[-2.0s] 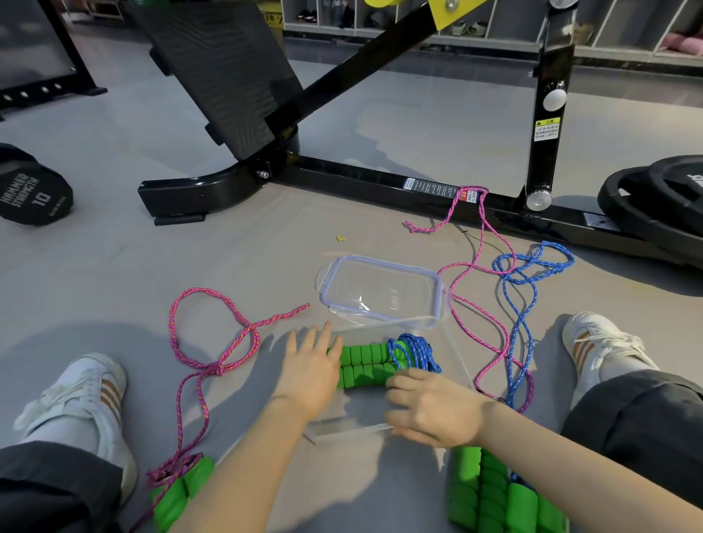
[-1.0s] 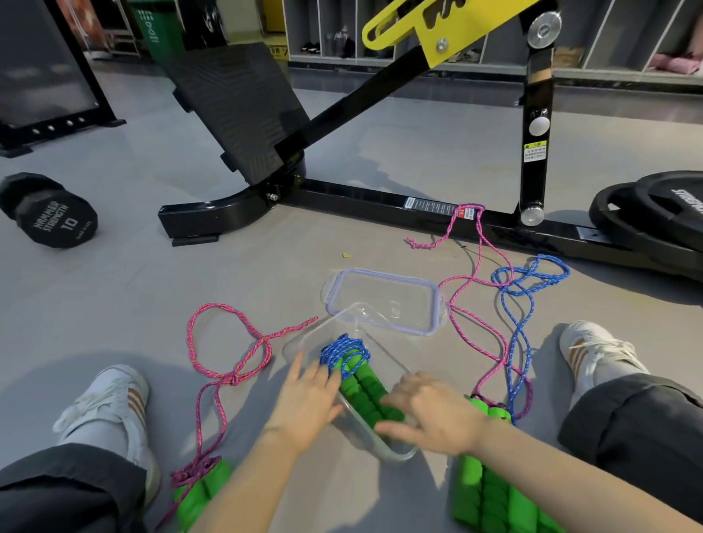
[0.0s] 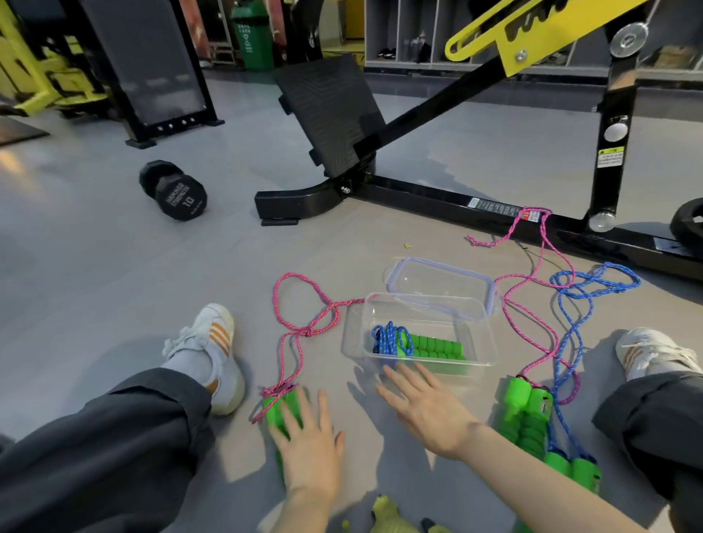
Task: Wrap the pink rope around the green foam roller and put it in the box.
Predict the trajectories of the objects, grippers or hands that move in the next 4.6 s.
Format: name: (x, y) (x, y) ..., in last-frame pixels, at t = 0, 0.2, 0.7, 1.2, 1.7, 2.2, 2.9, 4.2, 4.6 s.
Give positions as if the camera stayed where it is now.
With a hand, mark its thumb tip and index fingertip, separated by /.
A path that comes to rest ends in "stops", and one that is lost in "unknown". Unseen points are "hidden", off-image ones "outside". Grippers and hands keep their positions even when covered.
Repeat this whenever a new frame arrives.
pink jump rope with green foam handles: (286, 423) (296, 426) (342, 420) (345, 425) (337, 389) (390, 196) (388, 102) (420, 225) (427, 229)
left hand: (338, 417)/(314, 379) (330, 436)/(300, 403) (326, 525)/(334, 456) (318, 467)/(339, 427) (306, 390)/(335, 381) (339, 196)/(382, 193) (337, 121)/(387, 105) (388, 227)/(435, 223) (393, 232)/(435, 229)
right hand: (413, 444)/(385, 398) (405, 459)/(380, 417) (378, 456)/(357, 440) (373, 424)/(348, 387) (371, 414)/(362, 365) (434, 227)/(419, 153) outside (462, 254)/(449, 197) (466, 258)/(453, 202)

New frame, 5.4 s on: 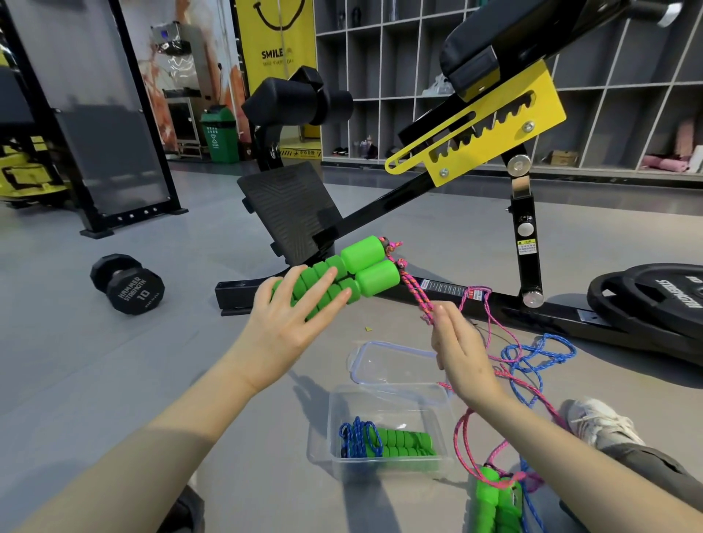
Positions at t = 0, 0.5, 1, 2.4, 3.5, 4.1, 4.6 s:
pink jump rope with green foam handles: (341, 278) (263, 252) (214, 223) (314, 288) (377, 290) (325, 294) (392, 348)
left hand: (303, 296)/(338, 281) (225, 281)/(258, 254) (187, 272)/(216, 233) (287, 303)/(321, 293) (348, 304)/(375, 294) (290, 314)/(326, 298) (352, 353)/(388, 350)
right hand: (435, 304)/(421, 319) (394, 330)/(401, 351) outside (352, 312)/(369, 344) (409, 309)/(397, 330) (414, 331)/(409, 353) (454, 268)/(459, 291)

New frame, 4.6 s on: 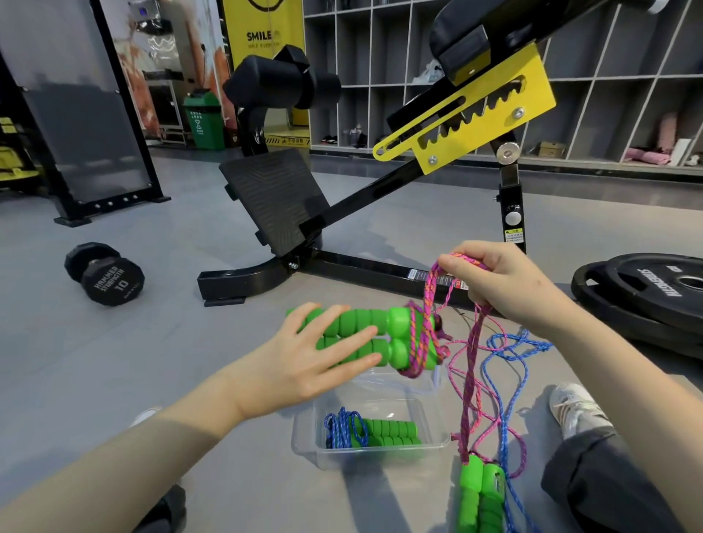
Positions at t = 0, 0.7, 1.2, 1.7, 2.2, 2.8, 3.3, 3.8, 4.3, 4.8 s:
pink jump rope with green foam handles: (376, 337) (366, 301) (304, 281) (356, 313) (414, 342) (328, 276) (325, 296) (417, 363) (406, 338) (315, 287)
left hand: (334, 343)/(372, 339) (320, 313)/(354, 303) (268, 299)/(303, 285) (320, 325)/(355, 319) (378, 352)/(411, 343) (283, 302)/(325, 282) (286, 314)/(326, 301) (377, 373)/(409, 364) (364, 351)/(398, 339) (275, 309)/(310, 292)
right hand: (441, 255)/(445, 279) (405, 321)/(397, 348) (389, 332)/(387, 352) (447, 238)/(443, 273) (449, 272)/(457, 302) (403, 312)/(391, 345) (410, 317)/(411, 342) (467, 273)/(471, 293) (432, 350)/(421, 344) (370, 335)/(363, 369)

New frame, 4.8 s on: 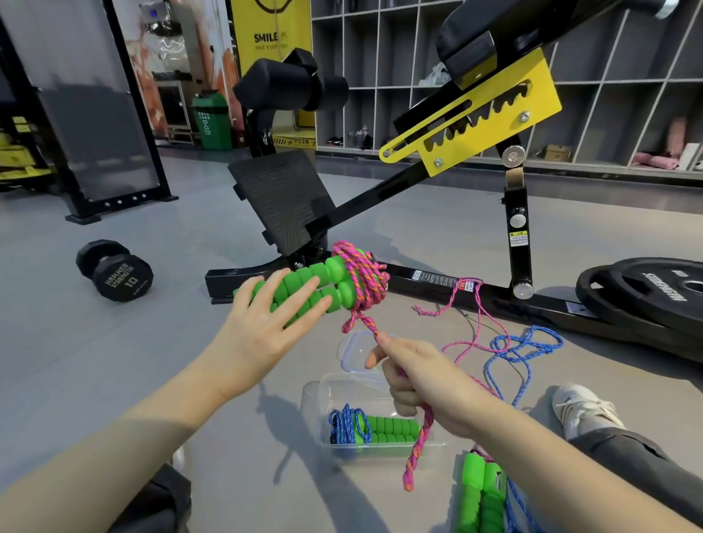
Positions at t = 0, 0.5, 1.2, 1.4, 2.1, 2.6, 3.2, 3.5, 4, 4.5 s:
pink jump rope with green foam handles: (324, 285) (338, 300) (444, 387) (440, 361) (381, 307) (388, 300) (381, 294) (387, 320) (388, 369) (387, 386)
left hand: (285, 305)/(319, 289) (297, 320)/(339, 305) (400, 394)/(435, 389) (406, 376)/(434, 363) (336, 325)/(376, 310) (343, 332)/(388, 302) (336, 328)/(376, 298) (336, 346)/(387, 325) (339, 387)/(386, 371) (342, 410)/(380, 387)
right hand: (376, 332)/(369, 364) (388, 347)/(415, 370) (460, 332)/(455, 319) (478, 343)/(453, 338) (391, 344)/(372, 348) (405, 331)/(416, 332) (406, 324)/(414, 324) (411, 340)/(407, 291) (404, 384)/(401, 354) (398, 396)/(400, 372)

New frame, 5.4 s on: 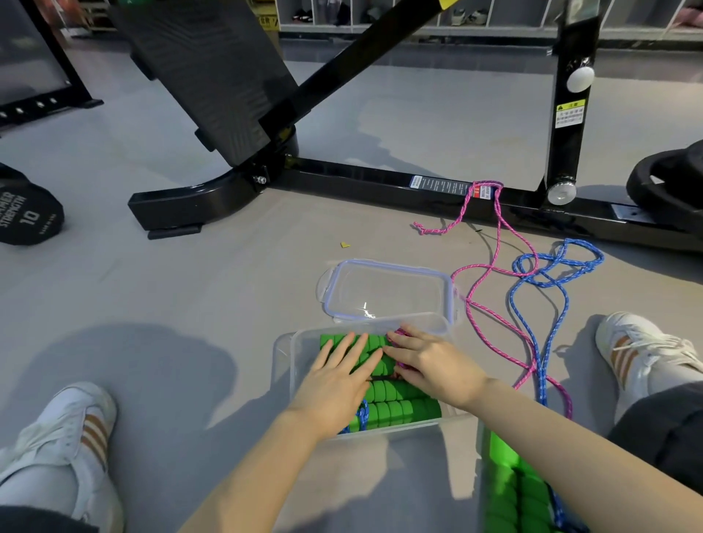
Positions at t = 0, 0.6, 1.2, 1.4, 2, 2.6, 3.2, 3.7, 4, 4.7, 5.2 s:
clear plastic box: (379, 379) (379, 379) (379, 379) (379, 379) (379, 379) (379, 379) (379, 379) (378, 396) (374, 406) (375, 400) (375, 400)
blue jump rope with green foam handles: (384, 404) (384, 404) (384, 404) (384, 404) (384, 404) (384, 404) (384, 404) (384, 422) (376, 428) (371, 419) (371, 419)
pink jump rope with green foam handles: (373, 354) (375, 357) (375, 356) (374, 358) (373, 359) (372, 362) (375, 364) (383, 371) (378, 380) (376, 373) (376, 373)
pink jump rope with green foam handles: (514, 489) (514, 489) (514, 489) (514, 489) (514, 489) (514, 489) (514, 489) (514, 489) (514, 489) (527, 489) (454, 508)
left hand: (368, 371)/(381, 337) (365, 363)/(376, 337) (387, 388)/(381, 375) (390, 402)/(381, 373) (381, 386)/(361, 345) (382, 391)/(361, 350) (387, 404)/(361, 353) (404, 462)/(392, 399) (372, 460)/(384, 409) outside/(520, 475) outside/(440, 487)
right hand: (401, 373)/(390, 351) (403, 378)/(384, 351) (407, 391)/(390, 370) (409, 398)/(392, 375) (399, 368)/(405, 374) (393, 379)/(391, 330) (400, 403)/(393, 337) (479, 477)/(455, 436) (486, 478)/(454, 457) (573, 483)/(533, 450) (495, 522)/(461, 452)

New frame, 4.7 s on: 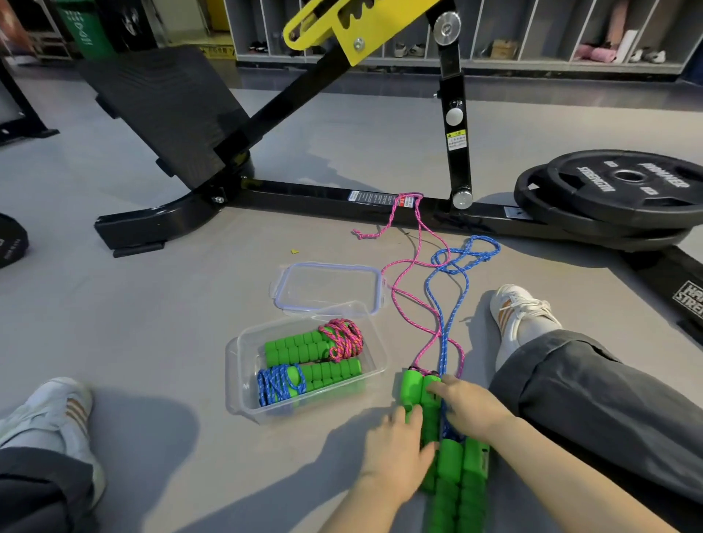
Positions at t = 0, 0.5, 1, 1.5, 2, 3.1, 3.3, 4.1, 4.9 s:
pink jump rope with green foam handles: (421, 412) (369, 432) (345, 454) (340, 470) (328, 442) outside outside (224, 257) (230, 249)
left hand: (431, 439)/(417, 404) (347, 463)/(359, 420) (322, 509)/(337, 467) outside/(329, 483) (268, 500)/(324, 441) outside outside (107, 283)/(207, 243) (152, 273)/(209, 248)
right hand: (455, 406)/(432, 390) (400, 440)/(378, 395) (371, 468)/(348, 421) (369, 490)/(347, 440) (362, 478)/(333, 413) (252, 18)/(241, 65) unknown

